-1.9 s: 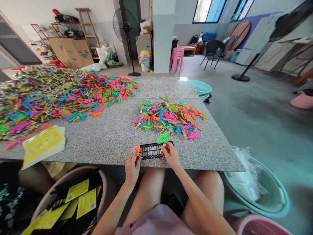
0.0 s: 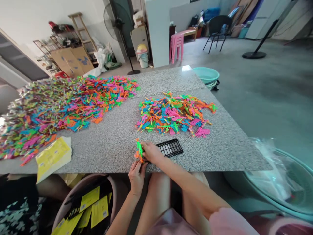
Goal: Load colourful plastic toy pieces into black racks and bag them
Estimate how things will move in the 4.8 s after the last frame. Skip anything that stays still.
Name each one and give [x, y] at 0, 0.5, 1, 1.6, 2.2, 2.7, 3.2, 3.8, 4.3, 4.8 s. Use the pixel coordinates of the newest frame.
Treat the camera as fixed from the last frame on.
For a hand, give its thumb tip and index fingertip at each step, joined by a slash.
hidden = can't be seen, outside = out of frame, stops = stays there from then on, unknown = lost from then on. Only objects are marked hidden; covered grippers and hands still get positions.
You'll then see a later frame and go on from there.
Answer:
black plastic rack: [161, 150] [157, 155] [157, 155] [159, 153] [165, 154] [162, 154] [168, 150] [166, 153] [167, 151] [168, 149]
orange plastic toy gun: [138, 155] [135, 157] [135, 157] [135, 157] [144, 157] [144, 156] [146, 157] [146, 160] [145, 158] hidden
green plastic toy gun: [140, 150] [138, 151] [138, 151] [138, 151] [146, 151] [146, 151] [147, 151] [147, 150] [144, 147] [147, 152]
blue plastic toy gun: hidden hidden hidden hidden hidden [181, 141] [157, 158] [152, 158] [151, 158] [152, 162]
pink plastic toy gun: [202, 132] [202, 132] [202, 132] [202, 132] [202, 132] [202, 132] [202, 132] [199, 135] [191, 138] [151, 148]
left hand: [146, 164]/[147, 161] [119, 162]/[122, 151] [118, 167]/[120, 153] [131, 161]/[135, 154] [151, 160]/[151, 152] [150, 161]/[152, 155] [150, 163]/[153, 151] [152, 161]/[154, 153] [151, 162]/[153, 152] [152, 164]/[155, 156]
right hand: [142, 153]/[139, 146] [221, 171]/[209, 160] [221, 172]/[208, 160] [165, 168]/[161, 157] [186, 134]/[190, 128] [176, 153]/[180, 152] [158, 163]/[156, 161] [208, 142]/[197, 134] [187, 141]/[183, 137] [151, 152]/[149, 151]

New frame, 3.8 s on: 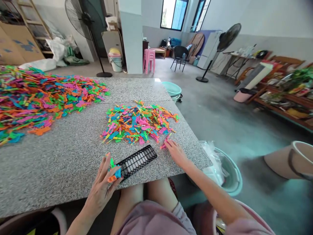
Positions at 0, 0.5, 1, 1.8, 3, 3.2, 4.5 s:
black plastic rack: [135, 163] [135, 162] [136, 159] [141, 158] [139, 159] [139, 159] [140, 162]
orange plastic toy gun: [111, 176] [110, 174] hidden hidden hidden hidden [119, 173]
green plastic toy gun: [112, 164] [109, 161] [112, 166] [114, 158] [114, 157] [114, 157] [120, 164]
blue plastic toy gun: [118, 172] [117, 171] [117, 175] [121, 169] [119, 169] [119, 167] [126, 171]
pink plastic toy gun: [166, 142] [158, 145] [118, 161] [123, 161] [119, 154] [128, 146] [158, 157]
left hand: [117, 176]/[120, 167] [117, 177]/[119, 166] [118, 179]/[122, 169] [123, 173]/[127, 164] [119, 173]/[121, 163] [119, 174]/[122, 164] [160, 153]/[153, 146]
right hand: [172, 148]/[164, 141] [155, 148]/[151, 145] [118, 165]/[116, 164] [123, 164]/[119, 162] [121, 159]/[121, 159] [123, 153]/[122, 156] [167, 166]/[165, 160]

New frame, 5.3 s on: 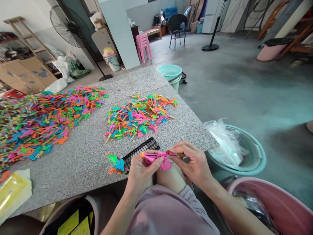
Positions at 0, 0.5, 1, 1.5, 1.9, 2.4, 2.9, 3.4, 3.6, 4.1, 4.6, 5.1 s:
black plastic rack: [138, 155] [138, 155] [137, 153] [137, 155] [136, 157] [132, 158] [132, 155] stops
green plastic toy gun: [113, 160] [113, 160] [113, 159] [114, 158] [112, 157] [109, 156] stops
pink plastic toy gun: [159, 160] [154, 154] [130, 150] [124, 156] [123, 155] [112, 158] [113, 157] [112, 155] [111, 154] stops
blue and green plastic toy gun: hidden hidden hidden hidden hidden hidden hidden [131, 160] [126, 161] [118, 164] stops
orange plastic toy gun: hidden hidden hidden hidden hidden hidden hidden hidden hidden hidden [159, 126] [160, 140]
left hand: [166, 158]/[162, 156] [150, 160]/[143, 144] [122, 171]/[120, 160] [123, 173]/[122, 162] [121, 171]/[121, 160] [118, 173]/[118, 161] [118, 172]/[119, 159] [118, 171]/[119, 160] [123, 172]/[118, 157] [121, 167]/[119, 161] stops
right hand: [170, 155]/[170, 153] [164, 151]/[162, 151] [125, 157]/[124, 155] [123, 157]/[124, 158] [123, 158]/[123, 156] [141, 135]/[138, 134] [139, 126]/[138, 128] [130, 167]/[129, 165] [128, 167]/[126, 165] [130, 136]/[127, 134] [157, 120]/[157, 120] [157, 146]/[163, 140]

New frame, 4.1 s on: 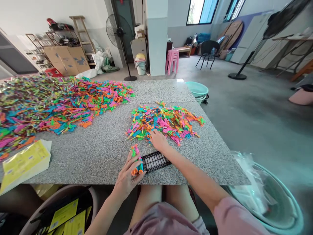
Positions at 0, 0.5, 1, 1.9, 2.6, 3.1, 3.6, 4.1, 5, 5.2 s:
orange plastic toy gun: hidden [188, 140] [182, 155] [143, 152] [139, 153] [139, 153] [138, 153] hidden hidden hidden
pink and green plastic toy gun: hidden hidden hidden hidden hidden [165, 151] [158, 154] [142, 161] stops
left hand: [142, 171]/[142, 164] [143, 171]/[144, 163] [143, 172]/[143, 164] [142, 172]/[142, 164] [142, 172]/[144, 164] [142, 172]/[144, 163] [142, 171]/[143, 164] [142, 169]/[143, 158] [141, 169]/[142, 163] [140, 169]/[142, 162]
right hand: [152, 141]/[150, 137] [189, 134]/[187, 133] [178, 160]/[185, 156] [142, 157]/[141, 150] [156, 144]/[151, 141] [172, 152]/[167, 147] [158, 161]/[159, 162] [148, 170]/[145, 166] [183, 156]/[186, 159] [175, 143]/[171, 144]

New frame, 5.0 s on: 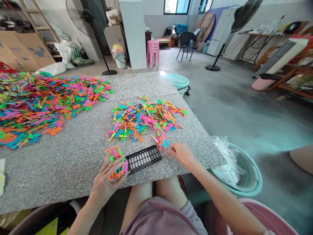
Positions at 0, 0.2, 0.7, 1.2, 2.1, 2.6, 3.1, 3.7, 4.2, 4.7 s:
blue plastic toy gun: [166, 144] [164, 149] [162, 138] [127, 154] [122, 153] [123, 154] hidden hidden hidden hidden
pink plastic toy gun: [161, 140] [161, 140] [161, 140] [161, 140] [161, 140] [137, 159] [129, 165] [125, 163] stops
left hand: [124, 172]/[125, 165] [124, 172]/[125, 164] [123, 172]/[125, 165] [124, 172]/[125, 165] [123, 173]/[124, 166] [124, 173]/[125, 166] [129, 175]/[129, 159] [127, 171]/[126, 161] stops
right hand: [168, 150]/[171, 152] [159, 138]/[156, 139] [161, 139]/[157, 137] [128, 157]/[125, 151] [164, 142]/[159, 144] [134, 170]/[135, 164] [129, 174]/[128, 167] [133, 171]/[131, 167] [151, 127]/[149, 123] [175, 146]/[177, 147]

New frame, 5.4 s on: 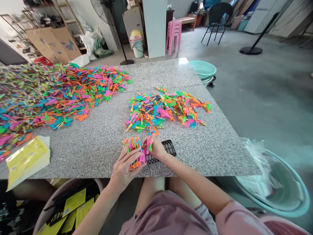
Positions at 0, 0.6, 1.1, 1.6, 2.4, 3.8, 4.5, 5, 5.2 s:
pink and green plastic toy gun: [149, 145] [143, 148] [143, 152] [143, 154] hidden hidden hidden hidden hidden
orange plastic toy gun: hidden hidden hidden [169, 134] [144, 157] [146, 158] hidden hidden hidden
pink and blue plastic toy gun: hidden hidden hidden hidden hidden [175, 138] [145, 147] [145, 150] [146, 146]
left hand: [142, 163]/[142, 155] [144, 163]/[149, 153] [143, 161]/[147, 151] [143, 162]/[147, 155] stops
right hand: [144, 148]/[142, 147] [145, 148]/[142, 145] [174, 139]/[171, 138] [175, 135]/[173, 135] [151, 162]/[148, 158] [171, 146]/[170, 146] [143, 147]/[141, 146] [198, 116]/[193, 117] [184, 129]/[182, 128]

